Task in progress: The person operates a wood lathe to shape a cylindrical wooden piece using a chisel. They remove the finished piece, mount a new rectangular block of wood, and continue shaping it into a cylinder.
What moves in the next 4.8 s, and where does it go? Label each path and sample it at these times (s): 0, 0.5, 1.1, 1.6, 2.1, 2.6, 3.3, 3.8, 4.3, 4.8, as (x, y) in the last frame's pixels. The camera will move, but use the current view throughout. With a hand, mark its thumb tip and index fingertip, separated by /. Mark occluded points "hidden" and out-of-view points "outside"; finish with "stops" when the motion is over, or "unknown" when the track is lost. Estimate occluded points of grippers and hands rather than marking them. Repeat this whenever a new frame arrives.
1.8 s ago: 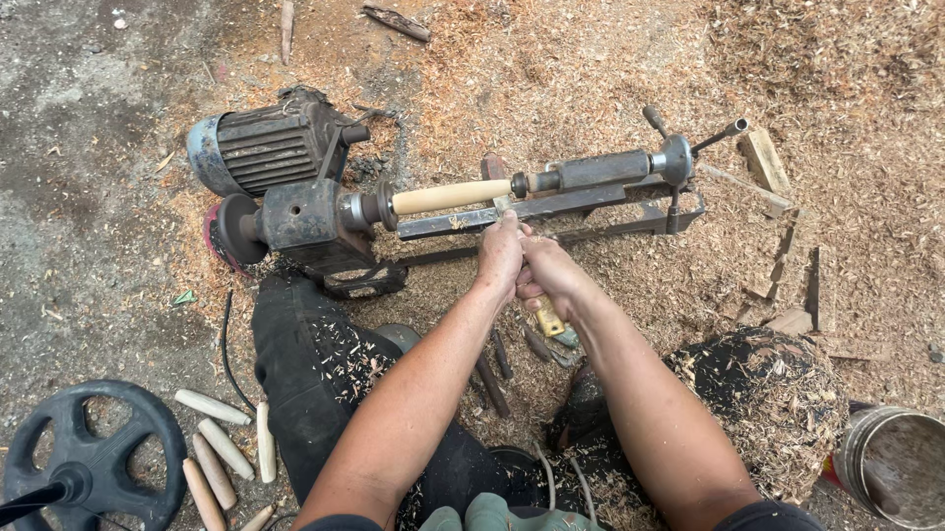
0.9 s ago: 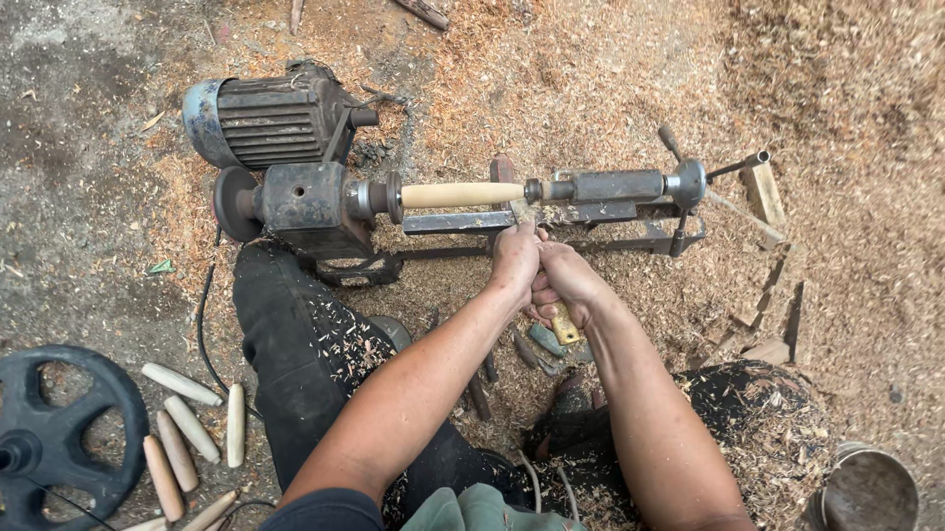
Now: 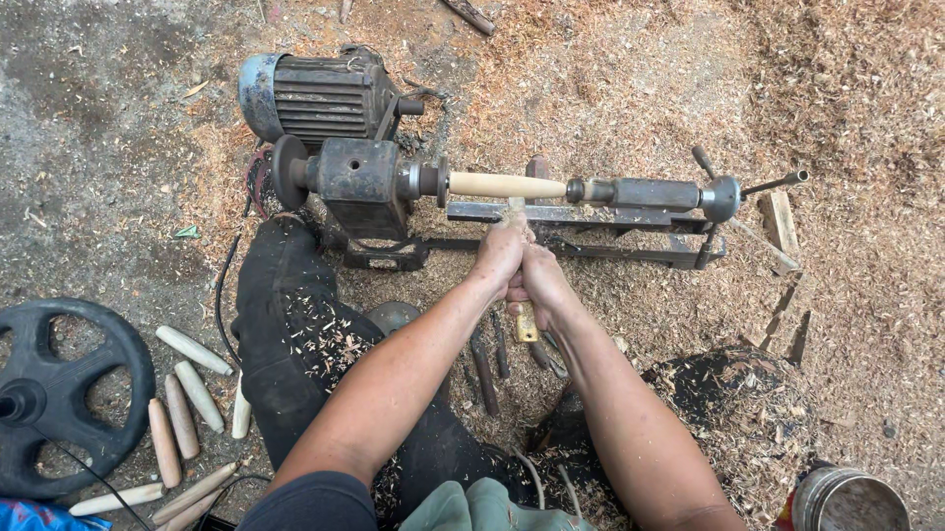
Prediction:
yellow-handled chisel: (523, 304) (489, 303) (455, 297) (448, 294) (453, 300) (478, 303) (527, 304) (559, 307) (592, 305) (576, 309)
left hand: (520, 211)/(532, 235) (497, 226)/(506, 238) (460, 204)/(472, 227) (468, 219)/(474, 232) (471, 214)/(475, 233) (491, 222)/(496, 240) (536, 225)/(539, 244) (559, 216)/(564, 241) (574, 220)/(582, 240) (563, 221)/(571, 244)
right hand: (521, 245)/(510, 261) (492, 249)/(476, 263) (455, 240)/(447, 258) (446, 236)/(433, 250) (453, 242)/(439, 254) (483, 242)/(466, 262) (533, 243)/(512, 255) (559, 240)/(542, 259) (578, 240)/(568, 265) (562, 244)/(551, 264)

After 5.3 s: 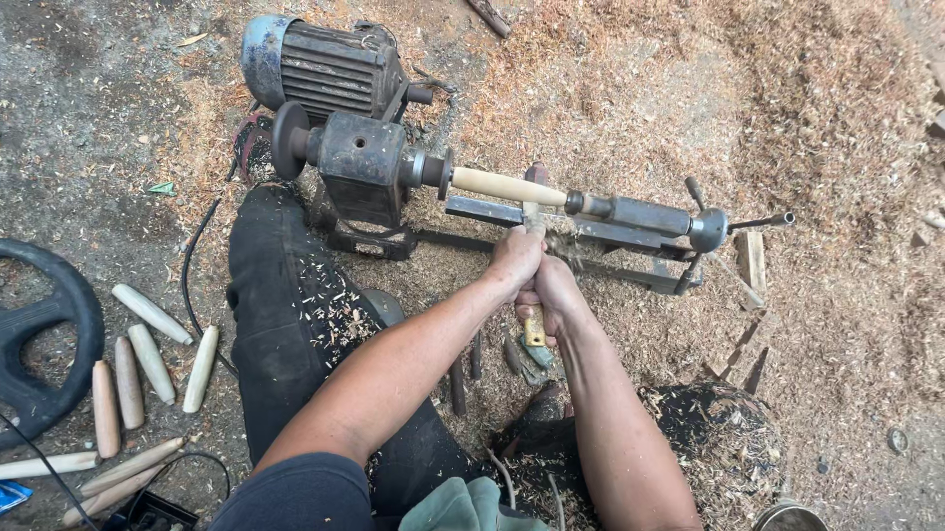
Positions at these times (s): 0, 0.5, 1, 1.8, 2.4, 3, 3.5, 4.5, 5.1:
yellow-handled chisel: (533, 313) (499, 306) (464, 302) (432, 297) (428, 292) (456, 302) (503, 309) (527, 341) (494, 375)
narrow chisel with gray-brown handle: (512, 355) (512, 355) (512, 355) (512, 355) (512, 355) (512, 355) (512, 355) (512, 355) (509, 334)
left hand: (538, 225)/(542, 250) (521, 220)/(524, 243) (500, 214)/(501, 236) (476, 216)/(481, 231) (472, 208)/(473, 226) (486, 218)/(485, 238) (520, 222)/(522, 243) (517, 259)/(484, 276) (503, 257)/(476, 267)
right hand: (532, 252)/(516, 265) (511, 239)/(495, 260) (483, 242)/(470, 255) (454, 231)/(438, 245) (449, 224)/(436, 240) (470, 245)/(453, 256) (512, 246)/(491, 263) (517, 349)/(525, 355) (504, 340)/(516, 339)

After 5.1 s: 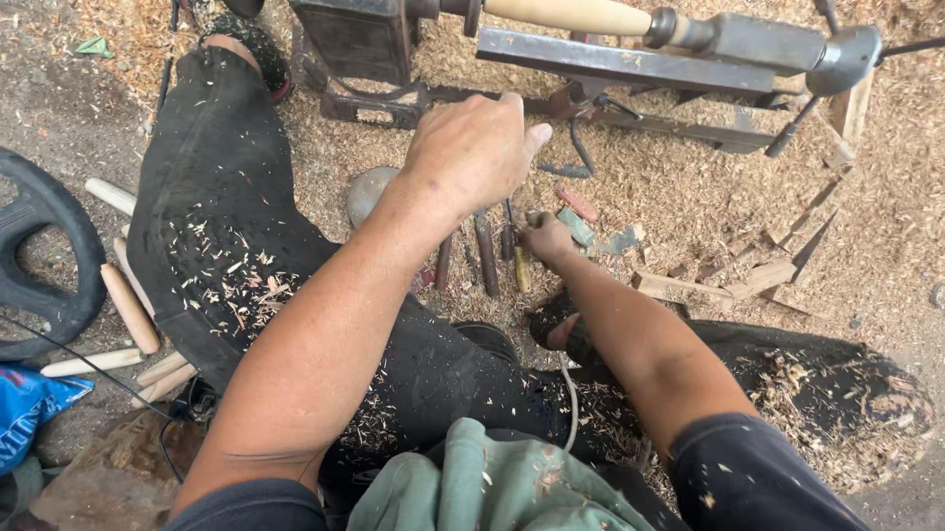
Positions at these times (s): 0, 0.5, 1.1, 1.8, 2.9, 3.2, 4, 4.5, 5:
narrow chisel with gray-brown handle: (534, 226) (619, 180) (607, 138) (602, 124) (602, 119) (603, 120) (606, 121) stops
left hand: (546, 133)/(505, 149) (633, 122)/(631, 150) (612, 85)/(622, 119) (601, 71)/(615, 110) (608, 64)/(612, 110) (607, 64)/(610, 108) (611, 61)/(615, 107) (612, 70)/(631, 112) (606, 71)/(619, 113)
right hand: (523, 229)/(535, 226) (622, 146)/(602, 152) (623, 105)/(610, 119) (623, 89)/(603, 112) (623, 86)/(605, 110) (623, 84)/(606, 108) (626, 83)/(609, 109) stops

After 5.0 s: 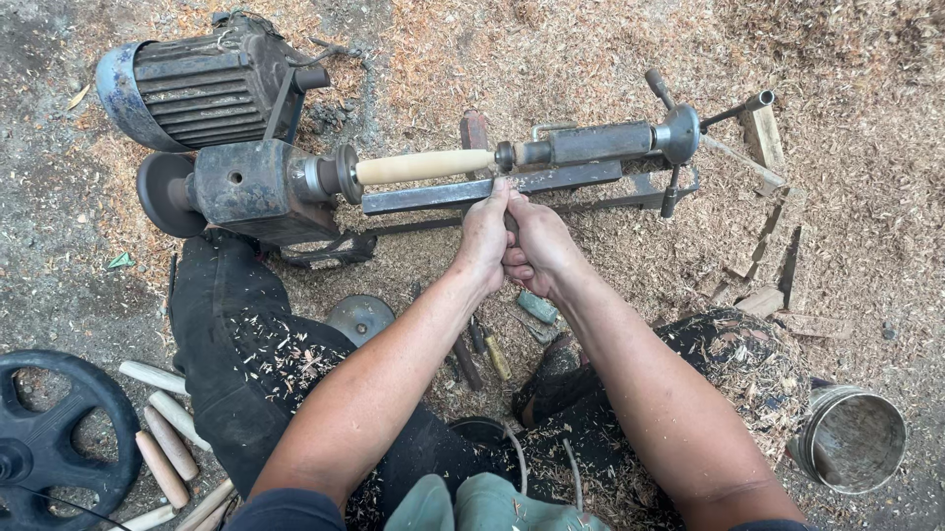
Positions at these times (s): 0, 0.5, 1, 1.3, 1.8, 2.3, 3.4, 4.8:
narrow chisel with gray-brown handle: (509, 220) (506, 219) (505, 218) (510, 216) (507, 219) (541, 278) hidden (490, 367)
small chisel with red handle: hidden hidden hidden hidden hidden hidden (458, 324) (433, 274)
left hand: (495, 180)/(520, 207) (495, 178)/(521, 202) (494, 179)/(518, 206) (494, 179)/(517, 204) (491, 176)/(514, 203) (497, 250)/(471, 297) (439, 247)/(424, 261) (419, 219)/(440, 233)
right hand: (512, 190)/(501, 216) (511, 189)/(501, 216) (512, 190)/(502, 216) (513, 189)/(502, 214) (510, 184)/(499, 213) (534, 283)/(528, 291) (506, 342)/(520, 317) (437, 226)/(429, 262)

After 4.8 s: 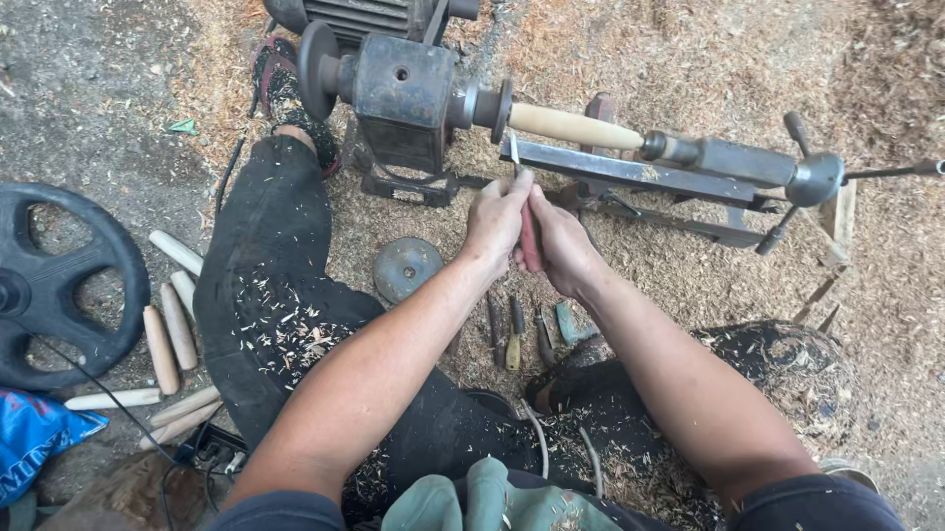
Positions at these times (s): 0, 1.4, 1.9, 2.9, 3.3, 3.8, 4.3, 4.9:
small chisel with red handle: (527, 229) (530, 218) (533, 218) (539, 202) (568, 248) (539, 296) stops
wide flat chisel with long reddish-brown handle: (453, 339) (453, 339) (453, 339) (453, 339) (453, 339) (453, 339) (485, 298) (538, 255)
left hand: (522, 175)/(531, 196) (526, 159)/(526, 191) (526, 157)/(528, 187) (524, 143)/(533, 178) (557, 184)/(538, 236) (555, 171)/(518, 210) (524, 167)/(496, 213) (546, 175)/(541, 197)
right hand: (538, 187)/(515, 220) (537, 180)/(516, 200) (537, 178)/(522, 201) (540, 162)/(533, 192) (557, 209)/(558, 250) (480, 309)/(498, 308) (488, 275)/(490, 283) (553, 203)/(526, 235)

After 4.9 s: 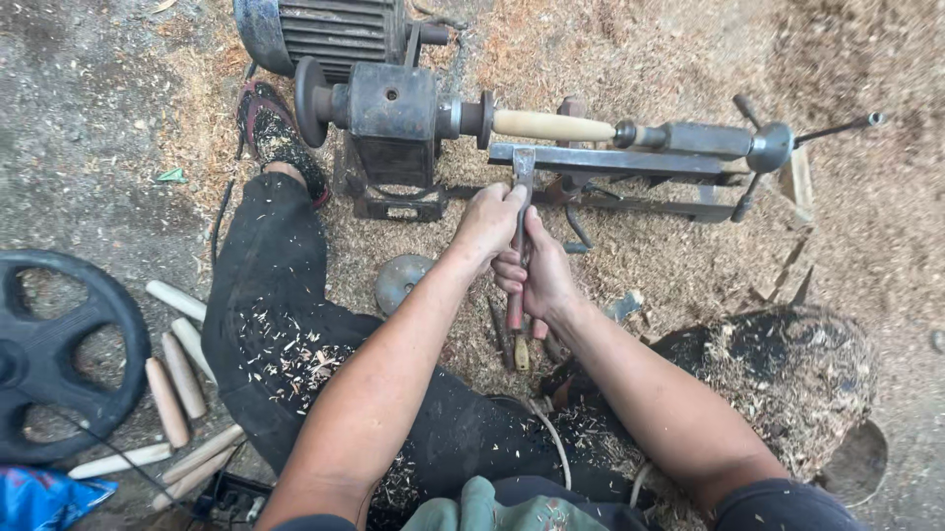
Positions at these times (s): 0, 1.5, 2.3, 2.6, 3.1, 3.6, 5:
wide flat chisel with long reddish-brown handle: (518, 251) (571, 154) (623, 162) (652, 162) (696, 171) (775, 168) (881, 144)
left hand: (523, 181)/(521, 203) (481, 164)/(494, 197) (475, 166)/(488, 193) (480, 166)/(496, 194) (496, 168)/(511, 195) (522, 171)/(535, 198) (556, 178)/(567, 206)
right hand: (533, 208)/(512, 241) (481, 194)/(462, 210) (483, 197)/(467, 204) (493, 195)/(482, 207) (509, 198)/(500, 211) (538, 199)/(529, 216) (577, 200)/(575, 225)

